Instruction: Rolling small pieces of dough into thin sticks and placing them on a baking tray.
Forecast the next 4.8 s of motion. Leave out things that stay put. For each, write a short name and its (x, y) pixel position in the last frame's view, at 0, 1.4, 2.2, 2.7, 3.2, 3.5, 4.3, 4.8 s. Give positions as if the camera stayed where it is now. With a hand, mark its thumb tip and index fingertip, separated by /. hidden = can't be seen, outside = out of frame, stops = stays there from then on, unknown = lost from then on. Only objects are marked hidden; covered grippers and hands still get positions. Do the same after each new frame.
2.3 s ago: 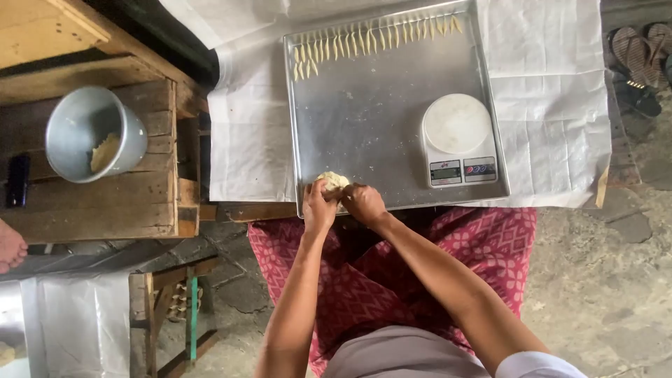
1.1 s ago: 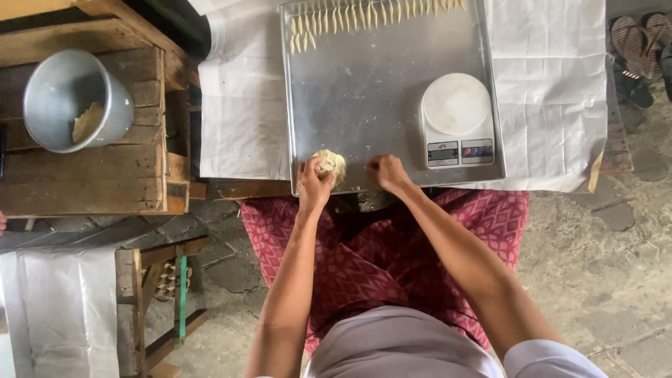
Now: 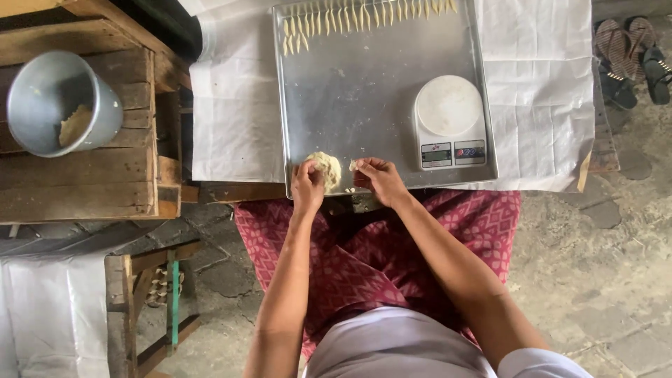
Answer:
large dough lump: (323, 171) (327, 169) (326, 190) stops
small dough piece: (354, 165) (452, 103) (443, 124) (393, 167) hidden hidden (358, 203) (367, 209)
left hand: (319, 173)/(317, 166) (327, 173)/(321, 164) (372, 203)/(365, 192) (369, 197)/(365, 190) (365, 202)/(371, 205) (370, 200)/(377, 204) (368, 205)/(364, 198) (367, 210)/(372, 199)
right hand: (357, 162)/(355, 165) (456, 102)/(452, 98) (444, 125)/(444, 120) (394, 175)/(391, 169) (378, 208)/(367, 200) (377, 205)/(372, 202) (378, 209)/(373, 211) (377, 217)/(378, 212)

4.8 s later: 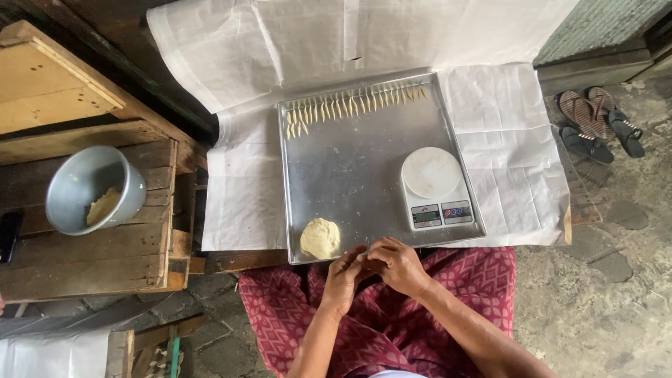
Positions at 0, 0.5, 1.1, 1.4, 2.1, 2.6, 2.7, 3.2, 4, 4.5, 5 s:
small dough piece: (362, 256) hidden hidden hidden hidden hidden hidden hidden hidden hidden (340, 244)
left hand: (362, 258)/(367, 248) (379, 264)/(372, 231) (327, 248)/(336, 217) (332, 267)/(346, 216) (341, 255)/(340, 216) (327, 247)/(330, 209) (327, 243)/(325, 214) (351, 245)/(352, 213) (299, 225)/(342, 190) (297, 227)/(322, 192) (294, 237)/(320, 194)
right hand: (371, 264)/(371, 259) (373, 205)/(370, 192) (356, 228)/(354, 201) (349, 247)/(349, 207) (339, 250)/(356, 206) (360, 247)/(359, 211) (350, 271)/(351, 226) (354, 242)/(360, 200) (333, 295)/(339, 231) (331, 302)/(336, 239) (332, 299)/(343, 230)

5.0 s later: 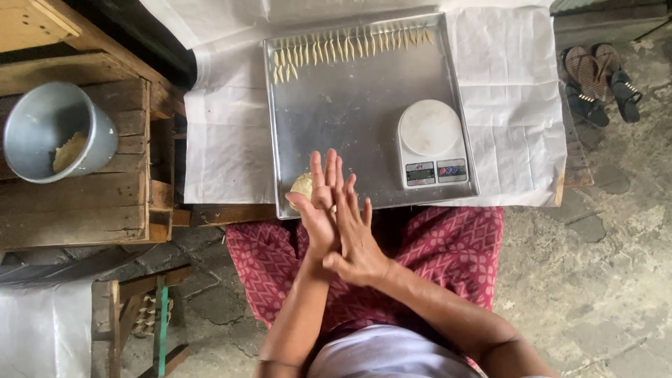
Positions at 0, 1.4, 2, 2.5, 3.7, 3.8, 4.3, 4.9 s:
small dough piece: (334, 209) hidden hidden hidden hidden hidden hidden (342, 191)
left hand: (284, 200)/(313, 153) (293, 190)/(324, 150) (320, 206)/(328, 158) (311, 201)/(329, 156) (324, 206)/(333, 157) (334, 207)/(340, 157) (343, 209)/(350, 163) (323, 180)/(341, 155)
right hand: (325, 266)/(338, 194) (325, 266)/(334, 194) (333, 267)/(335, 192) (342, 264)/(344, 191) (344, 252)/(341, 190) (345, 250)/(341, 190) (374, 185)/(362, 143) (352, 196)/(348, 185)

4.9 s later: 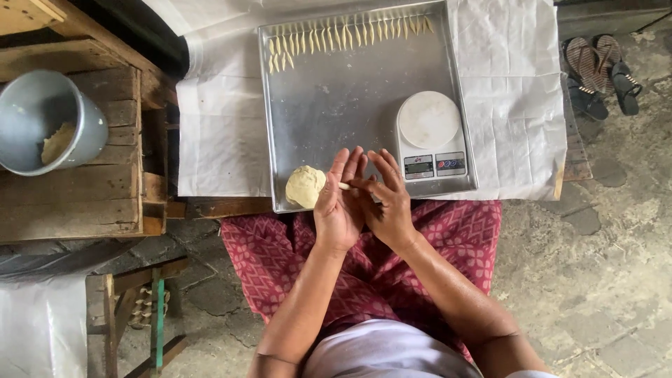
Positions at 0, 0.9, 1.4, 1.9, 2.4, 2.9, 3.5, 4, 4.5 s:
small dough piece: (344, 186) (354, 178) (357, 185) (346, 163) (337, 144) (304, 73) (298, 62) (295, 53) (300, 58)
left hand: (325, 174)/(343, 148) (346, 176)/(356, 164) (347, 179)/(356, 173) (347, 178)/(358, 168) (326, 171)/(331, 159) (331, 188)/(328, 178) (335, 189)/(332, 181) (335, 188)/(332, 180) (329, 187)/(328, 179)
right hand: (354, 191)/(351, 180) (365, 187)/(365, 181) (360, 193)/(363, 182) (353, 188)/(354, 184) (344, 153)/(344, 151) (310, 76)/(311, 77) (306, 65)/(305, 65) (308, 70)/(309, 71) (326, 175)/(326, 176)

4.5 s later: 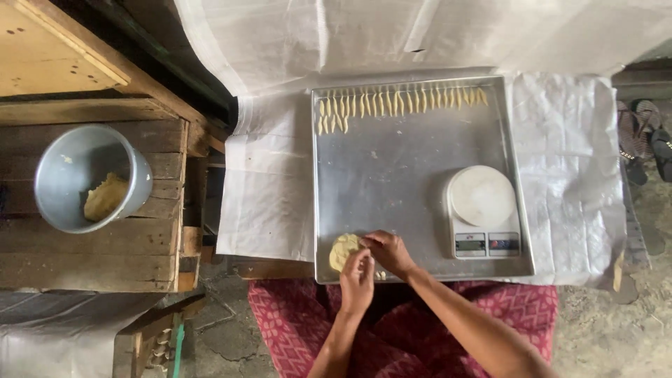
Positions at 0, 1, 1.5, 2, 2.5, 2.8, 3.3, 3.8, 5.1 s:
small dough piece: hidden hidden hidden hidden hidden hidden (398, 265) hidden (468, 209)
left hand: (372, 261)/(370, 250) (358, 250)/(357, 243) (355, 246)/(353, 239) (353, 245)/(352, 239) (353, 246)/(352, 240) (354, 245)/(352, 239) (393, 262)/(394, 256) (387, 263)/(388, 263) (362, 259)/(361, 249)
right hand: (365, 241)/(365, 242) (358, 236)/(360, 237) (358, 245)/(361, 243) (364, 262)/(365, 258) (355, 247)/(359, 249) (358, 254)/(365, 253) (393, 258)/(392, 255) (402, 277)/(394, 264) (432, 257)/(429, 251)

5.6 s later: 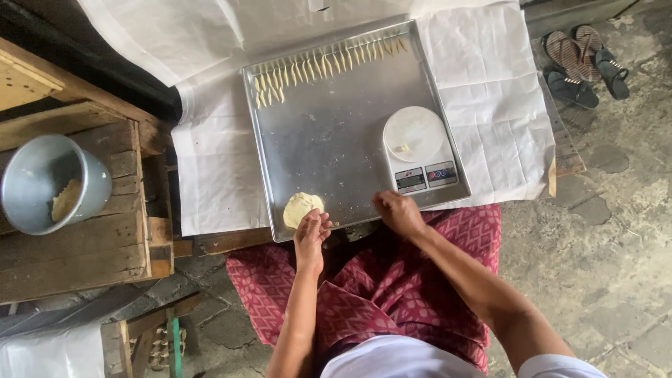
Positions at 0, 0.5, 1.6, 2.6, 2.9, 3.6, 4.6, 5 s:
left hand: (316, 216)/(317, 211) (317, 218)/(317, 212) (342, 222)/(339, 221) (346, 224)/(341, 221) (343, 223)/(340, 216) (333, 216)/(338, 201) (314, 221)/(313, 179) (319, 234)/(316, 181)
right hand: (376, 199)/(372, 196) (404, 146)/(403, 144) (354, 226)/(344, 218) (352, 227)/(345, 222) (352, 226)/(342, 218) (343, 238)/(335, 234) (345, 225)/(354, 177) (330, 258)/(357, 182)

